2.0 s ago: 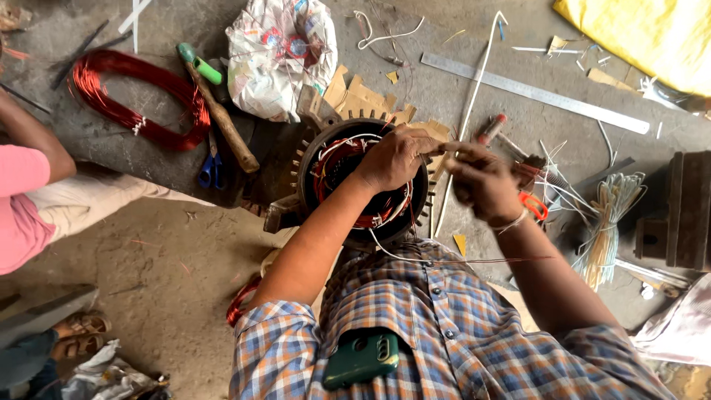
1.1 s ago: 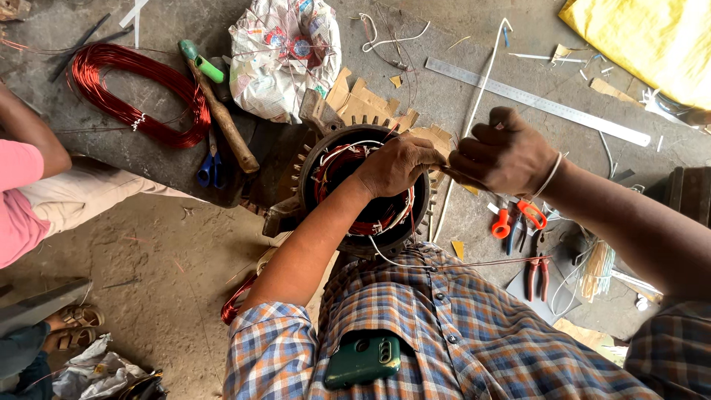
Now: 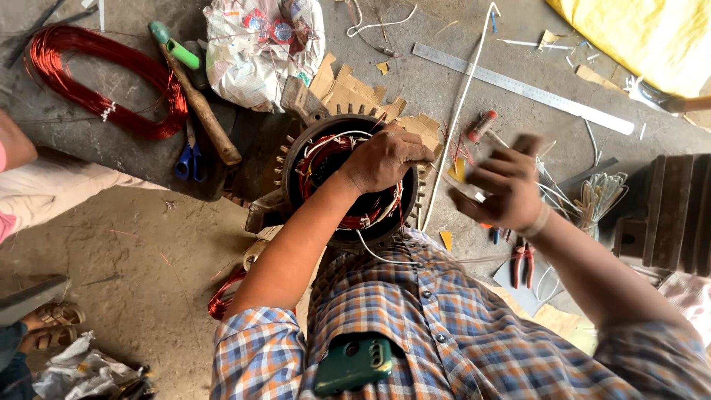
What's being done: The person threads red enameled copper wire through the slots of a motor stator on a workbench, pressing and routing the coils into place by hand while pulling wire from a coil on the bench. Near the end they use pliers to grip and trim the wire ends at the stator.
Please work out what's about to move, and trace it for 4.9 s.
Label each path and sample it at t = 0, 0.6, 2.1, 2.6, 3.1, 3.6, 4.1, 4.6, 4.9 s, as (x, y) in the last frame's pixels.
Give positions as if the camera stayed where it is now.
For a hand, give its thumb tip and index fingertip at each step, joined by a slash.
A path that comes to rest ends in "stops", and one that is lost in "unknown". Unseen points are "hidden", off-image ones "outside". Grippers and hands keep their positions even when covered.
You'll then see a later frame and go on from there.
flat metal scraper blade: hidden (536, 98) (504, 115) (563, 122) (535, 135) (495, 186) (464, 226) (482, 227) (478, 229)
red enameled copper lead wire: (447, 178) (444, 168) (434, 164) (446, 175) (431, 171) (439, 152) (440, 156) (461, 151) (446, 154)
left hand: (416, 158)/(428, 157) (434, 162)/(437, 159) (437, 164)/(434, 162) (432, 164)/(436, 161) (422, 161)/(428, 158) (429, 155)/(424, 149) stops
right hand: (442, 185)/(464, 183) (451, 157)/(482, 164) (463, 158)/(471, 169) (447, 190)/(473, 186) (432, 178)/(453, 174) (449, 183)/(441, 157) (446, 162)/(434, 150) (460, 158)/(449, 148) (463, 166)/(454, 149)

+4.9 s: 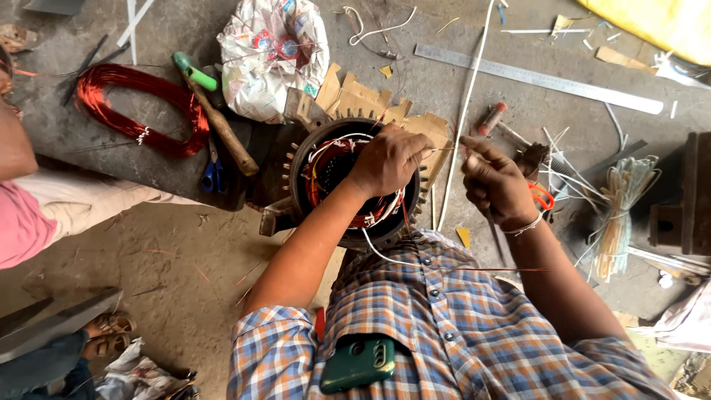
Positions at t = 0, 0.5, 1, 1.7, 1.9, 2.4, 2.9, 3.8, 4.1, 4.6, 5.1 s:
flat metal scraper blade: (490, 222) (470, 198) (478, 206) (489, 217) (473, 215) (487, 220) hidden hidden hidden hidden hidden
red enameled copper lead wire: (450, 149) (458, 145) (442, 145) (451, 136) (463, 138) (458, 138) (475, 156) (452, 161) (454, 157) (442, 163) (438, 161)
right hand: (469, 160)/(460, 143) (430, 172)/(427, 152) (441, 165)/(440, 151) (461, 164)/(454, 136) (445, 158)/(436, 137) (463, 147)/(455, 134) (499, 164)/(488, 158) (470, 157)/(488, 153) (465, 163)/(487, 165) (453, 151)/(474, 158) (431, 170)/(450, 159)

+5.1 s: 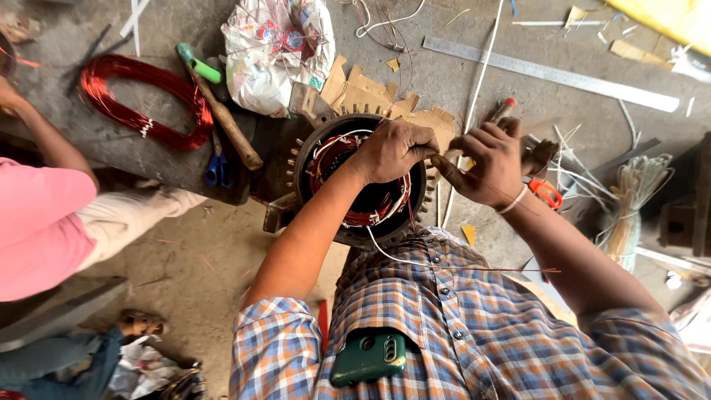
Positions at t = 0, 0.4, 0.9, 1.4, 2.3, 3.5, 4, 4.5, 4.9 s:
red enameled copper lead wire: (444, 158) (437, 162) (449, 170) (441, 137) (447, 144) (468, 158) (446, 161) (440, 162) (450, 168)
left hand: (436, 154)/(429, 151) (431, 155)/(426, 150) (428, 148)/(424, 147) (421, 135)/(420, 141) (432, 146)/(424, 142) (435, 148)/(431, 144) stops
right hand: (437, 167)/(457, 156) (437, 169)/(457, 161) (455, 178)/(467, 176) (439, 164)/(439, 145) (462, 173)/(445, 145) (512, 143)/(508, 137) (443, 152)/(466, 146) (451, 155)/(460, 157) (462, 155)/(487, 162)

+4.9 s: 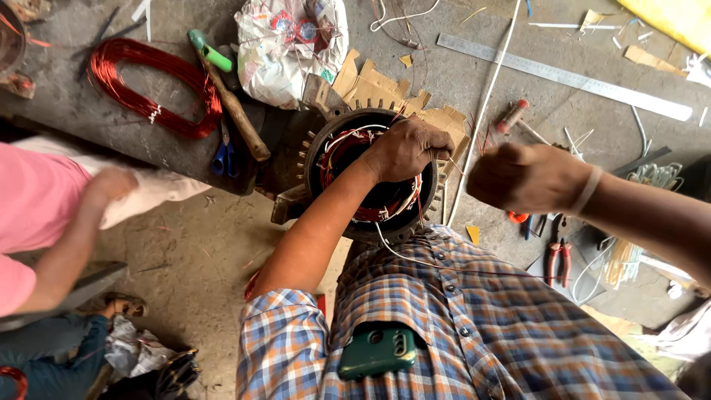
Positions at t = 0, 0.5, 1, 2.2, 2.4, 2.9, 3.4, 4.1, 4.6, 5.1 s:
flat metal scraper blade: hidden hidden hidden (473, 223) (469, 226) (513, 214) (479, 221) (480, 214) (479, 215) hidden
red enameled copper lead wire: (461, 170) (450, 153) (483, 174) (479, 159) (478, 155) (486, 144) (477, 148) (486, 146) (480, 148) (469, 152)
left hand: (448, 153)/(446, 149) (452, 150)/(450, 146) (446, 168)/(446, 159) (441, 160)/(443, 151) (441, 158)/(443, 150) (437, 153)/(439, 146) (438, 150)/(435, 144) (444, 145)/(437, 139) (443, 144)/(437, 138) (431, 161)/(440, 157)
right hand: (473, 157)/(499, 166) (480, 144)/(480, 153) (502, 193)/(502, 165) (453, 182)/(453, 154) (453, 170)/(449, 151) (507, 148)/(508, 131) (448, 167)/(444, 145) (452, 173)/(452, 144) (461, 160)/(458, 151) (480, 152)/(480, 147)

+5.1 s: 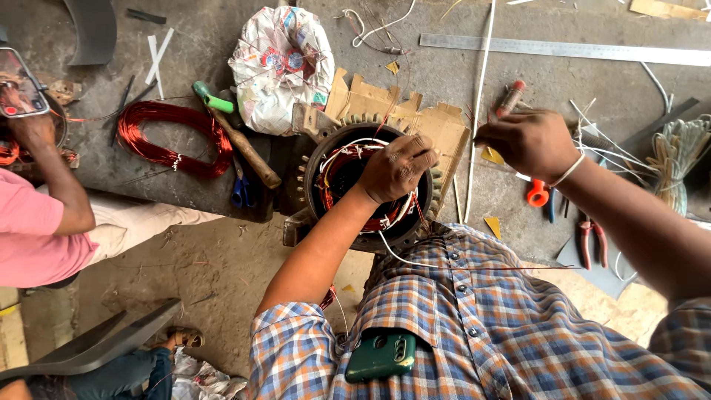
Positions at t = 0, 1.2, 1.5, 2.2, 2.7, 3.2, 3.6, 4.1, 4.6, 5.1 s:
flat metal scraper blade: hidden hidden hidden hidden hidden hidden hidden (483, 205) (506, 205) (510, 217)
red enameled copper lead wire: (464, 144) (472, 167) (471, 173) (472, 174) (454, 175) (451, 178) (453, 143) (467, 131) (461, 135) (465, 141)
left hand: (427, 160)/(434, 155) (428, 164)/(434, 155) (425, 162)/(432, 155) (425, 163)/(431, 158) (426, 162)/(432, 157) (425, 163)/(431, 158) (429, 139)/(425, 139) (425, 135)/(422, 135) (424, 138)/(422, 137) (431, 146)/(423, 143)
right hand: (477, 142)/(476, 137) (457, 186)/(468, 163) (437, 168)/(450, 170) (448, 170)/(457, 175) (435, 170)/(448, 161) (448, 182)/(459, 176) (479, 168)/(470, 145) (441, 170)/(432, 132) (454, 157)/(447, 140) (473, 172)/(462, 142)

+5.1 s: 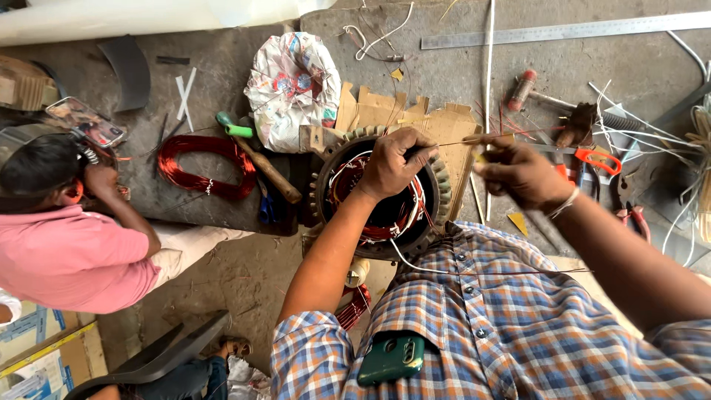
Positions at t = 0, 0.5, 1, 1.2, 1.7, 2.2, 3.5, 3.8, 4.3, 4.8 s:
flat metal scraper blade: (528, 213) (488, 217) (532, 225) (532, 189) (534, 81) hidden (530, 197) stops
red enameled copper lead wire: (472, 141) (452, 150) (478, 145) (493, 168) (485, 187) (461, 169) (477, 143) (477, 143) hidden hidden
orange-handled scissors: (578, 159) (578, 159) (578, 159) (578, 159) (578, 159) (578, 159) (592, 171) (631, 234) (639, 268) (537, 277)
long white insulation sleeve: (488, 92) (488, 92) (488, 92) (488, 92) (488, 92) (488, 92) (488, 92) (483, 111) (522, 126) (516, 168)
left hand: (435, 151)/(428, 148) (436, 152)/(429, 150) (439, 162)/(437, 154) (442, 167)/(438, 159) (436, 170)/(434, 162) (443, 169)/(442, 161) (490, 252)/(492, 246) (502, 193)/(487, 187) (531, 208)/(534, 201) (506, 248)/(483, 240)
right hand: (482, 171)/(468, 142) (459, 159)/(445, 143) (507, 145)/(498, 134) (519, 149)/(511, 152) (448, 171)/(455, 164) (581, 156)/(572, 156) (582, 176)/(593, 163) (629, 254)/(619, 228) (635, 293)/(617, 261) (543, 292)/(523, 265)

